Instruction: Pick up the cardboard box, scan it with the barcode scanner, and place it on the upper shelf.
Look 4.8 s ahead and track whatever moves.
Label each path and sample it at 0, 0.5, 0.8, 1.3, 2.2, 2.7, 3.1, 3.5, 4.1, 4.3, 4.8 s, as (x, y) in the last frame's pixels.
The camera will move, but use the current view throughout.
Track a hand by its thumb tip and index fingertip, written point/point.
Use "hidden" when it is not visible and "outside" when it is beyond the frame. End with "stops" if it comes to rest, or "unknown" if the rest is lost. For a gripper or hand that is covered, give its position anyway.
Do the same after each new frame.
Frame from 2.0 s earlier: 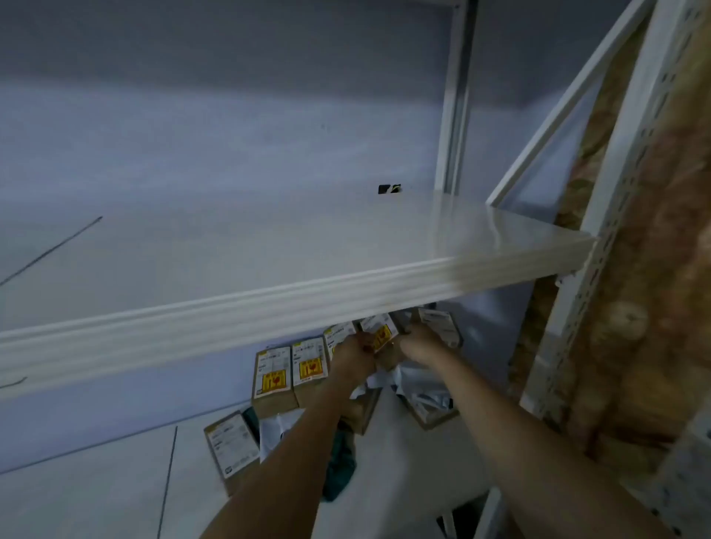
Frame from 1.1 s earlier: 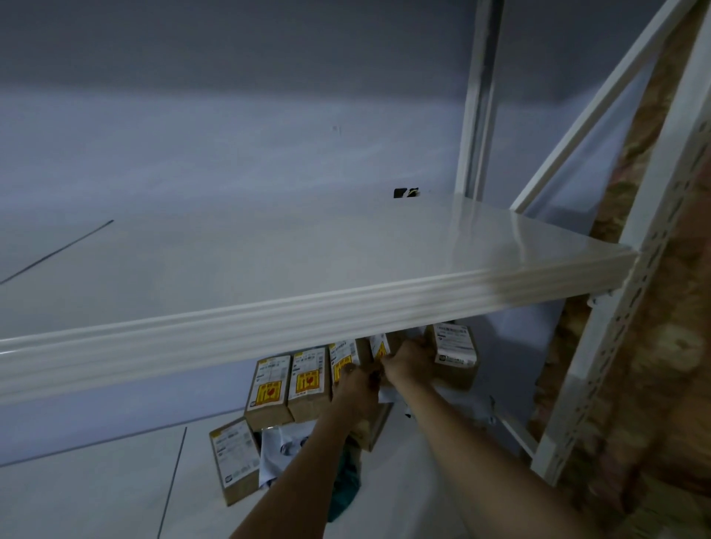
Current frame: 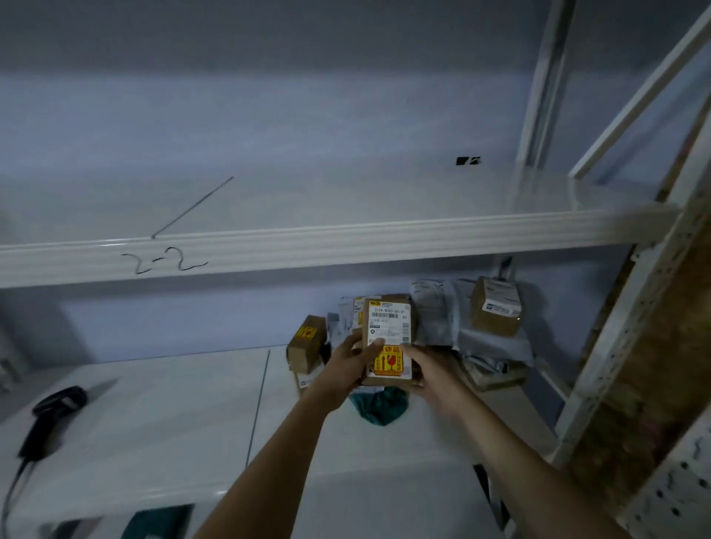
small cardboard box with yellow fragile sticker: (388, 340) (276, 385) (177, 403) (53, 416) (68, 380) (83, 377) (94, 386) (96, 389) (90, 371) (92, 368) (97, 366)
black corded barcode scanner: (49, 419) (49, 419) (49, 419) (49, 419) (49, 419) (41, 421) (56, 420) (33, 400) (11, 382) (8, 377) (6, 369)
left hand: (383, 340)/(376, 335) (267, 388)/(263, 378) (163, 410)/(165, 396) (28, 427)/(42, 414) outside (14, 420)/(13, 421) (41, 434)/(35, 436) (33, 408)/(33, 408) (19, 375)/(11, 384) (16, 378)/(13, 377) (10, 376)/(10, 374)
right hand: (397, 347)/(390, 344) (279, 389)/(279, 376) (174, 406)/(189, 395) (39, 422)/(69, 404) (53, 386)/(84, 372) (69, 381)/(84, 374) (80, 389)/(99, 384) (82, 391)/(103, 389) (75, 378)/(112, 360) (80, 375)/(114, 357) (83, 371)/(118, 354)

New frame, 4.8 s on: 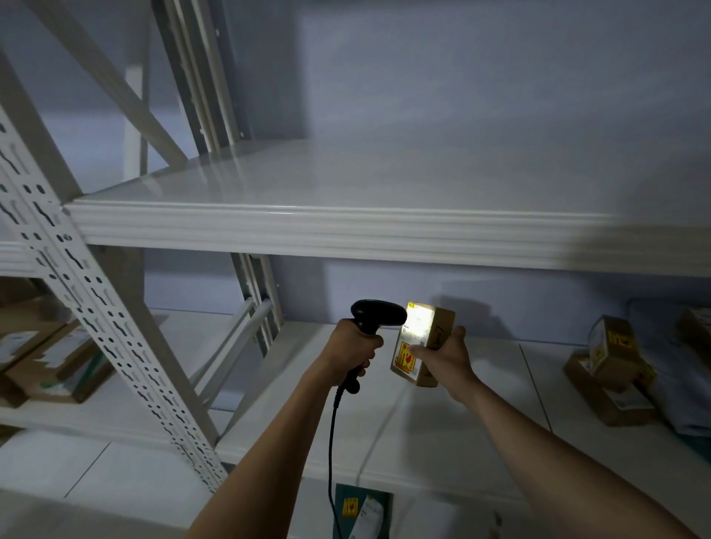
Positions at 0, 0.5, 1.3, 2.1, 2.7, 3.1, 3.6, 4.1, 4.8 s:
small cardboard box with yellow fragile sticker: (422, 343) (428, 348) (440, 360) (429, 361) (398, 347) (324, 381) (145, 401) hidden outside
black corded barcode scanner: (367, 336) (369, 336) (353, 385) (359, 391) (350, 407) (350, 407) (350, 407) (350, 407) hidden
left hand: (376, 345)/(376, 343) (380, 347)/(380, 343) (363, 404)/(348, 386) (351, 398)/(349, 398) (337, 347)/(348, 340) (306, 366)/(310, 342) (212, 337)/(222, 293) (93, 157)/(97, 93) (200, 44)/(196, 10)
right hand: (411, 347)/(440, 334) (418, 351)/(446, 340) (429, 365)/(456, 355) (424, 364)/(430, 355) (396, 351)/(394, 325) (343, 372)/(350, 333) (271, 348)/(294, 279) (216, 170)/(233, 91) (248, 33)/(288, 24)

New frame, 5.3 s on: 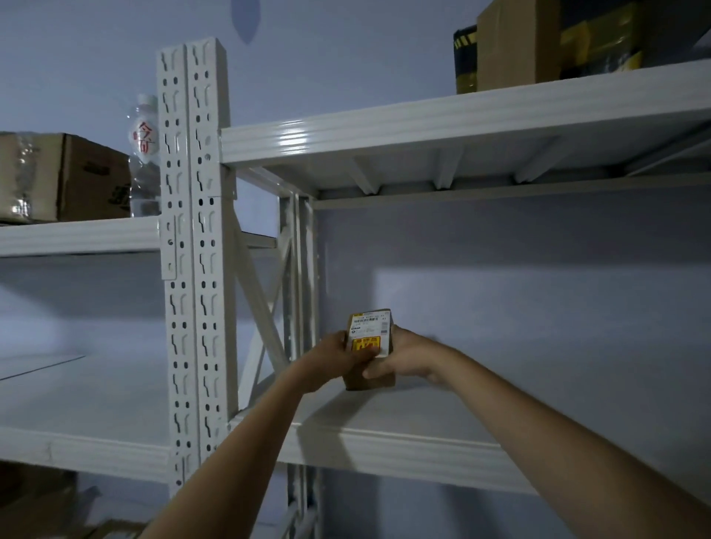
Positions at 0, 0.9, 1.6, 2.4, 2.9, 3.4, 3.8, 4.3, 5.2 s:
small cardboard box with yellow fragile sticker: (369, 348) (338, 346) (338, 341) (328, 341) stops
left hand: (381, 349)/(375, 344) (315, 348)/(311, 340) (330, 348)/(311, 309) outside outside outside outside outside outside
right hand: (368, 379)/(360, 339) (329, 352)/(339, 343) (336, 342)/(354, 324) outside outside outside outside outside outside

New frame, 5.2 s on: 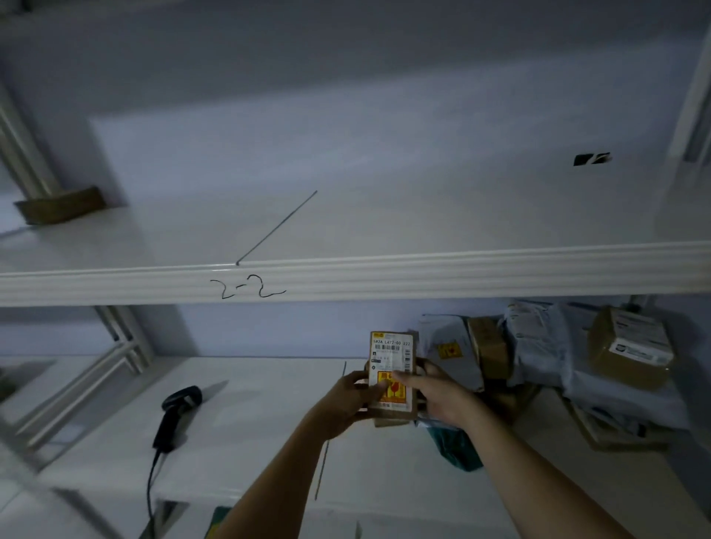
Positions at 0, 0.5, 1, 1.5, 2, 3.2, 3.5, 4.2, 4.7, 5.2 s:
small cardboard box with yellow fragile sticker: (392, 376) (294, 380) (185, 395) (178, 371) (187, 360) (207, 381) (198, 368) (198, 366) (199, 368) (203, 373)
black corded barcode scanner: (174, 416) (174, 416) (174, 416) (174, 416) (174, 416) (147, 381) (143, 364) (140, 361) (141, 363) (158, 398)
left hand: (386, 386)/(382, 379) (282, 381)/(285, 376) (167, 400)/(178, 395) (167, 373)/(170, 375) (149, 387)/(144, 390) (151, 389)/(157, 384) (153, 366)/(148, 370) (150, 366)/(149, 366) (154, 365)/(152, 367) (167, 402)/(161, 408)
right hand: (390, 376)/(392, 365) (287, 384)/(301, 362) (173, 398)/(195, 380) (168, 375)/(183, 360) (179, 362)/(188, 359) (185, 380)/(224, 378) (185, 368)/(215, 362) (186, 366)/(215, 359) (187, 368)/(216, 361) (193, 370)/(210, 364)

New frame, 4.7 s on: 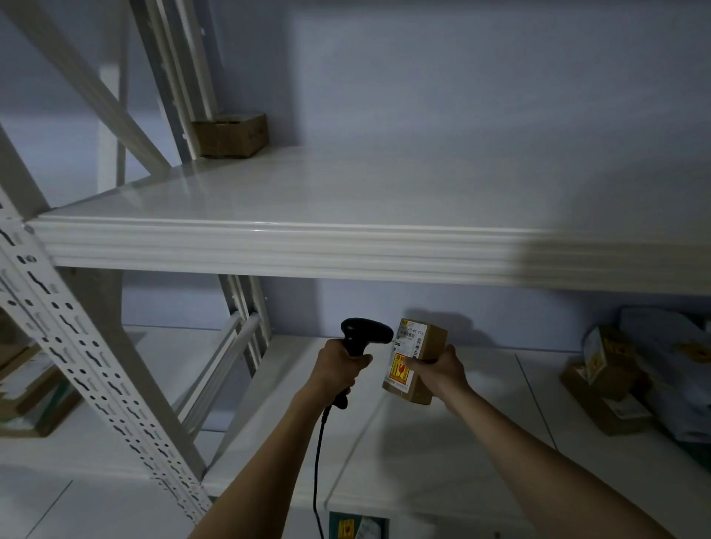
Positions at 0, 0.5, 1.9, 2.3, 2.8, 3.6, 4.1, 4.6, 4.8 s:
small cardboard box with yellow fragile sticker: (414, 360) (422, 368) (381, 385) (403, 367) (405, 268) (300, 94) (295, 159) (284, 145) (285, 144)
black corded barcode scanner: (355, 352) (359, 395) (365, 416) stops
left hand: (366, 356)/(360, 357) (362, 399)/(358, 406) (368, 372)/(365, 362) (416, 395)/(396, 347) (458, 297)/(423, 204) (252, 47)/(237, 11) (272, 146)/(266, 145) (254, 134)/(248, 124) (255, 131)/(243, 129)
right hand: (404, 361)/(430, 353) (416, 365)/(423, 356) (384, 400)/(386, 359) (427, 409)/(419, 342) (467, 316)/(461, 216) (272, 54)/(298, 25) (269, 160)/(295, 148) (271, 143)/(294, 137) (272, 142)/(291, 135)

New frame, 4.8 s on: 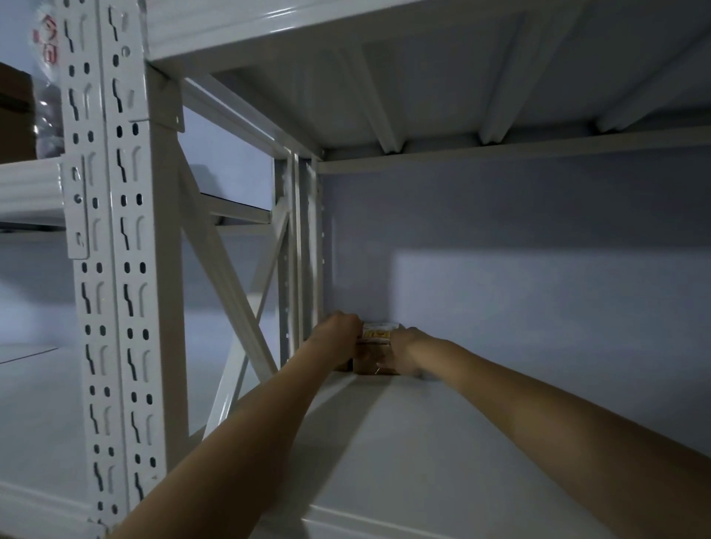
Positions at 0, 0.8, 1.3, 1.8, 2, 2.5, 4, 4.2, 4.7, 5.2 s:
left hand: (361, 347)/(349, 343) (428, 338)/(419, 321) outside unknown
right hand: (378, 361)/(392, 350) (443, 351)/(477, 345) outside unknown

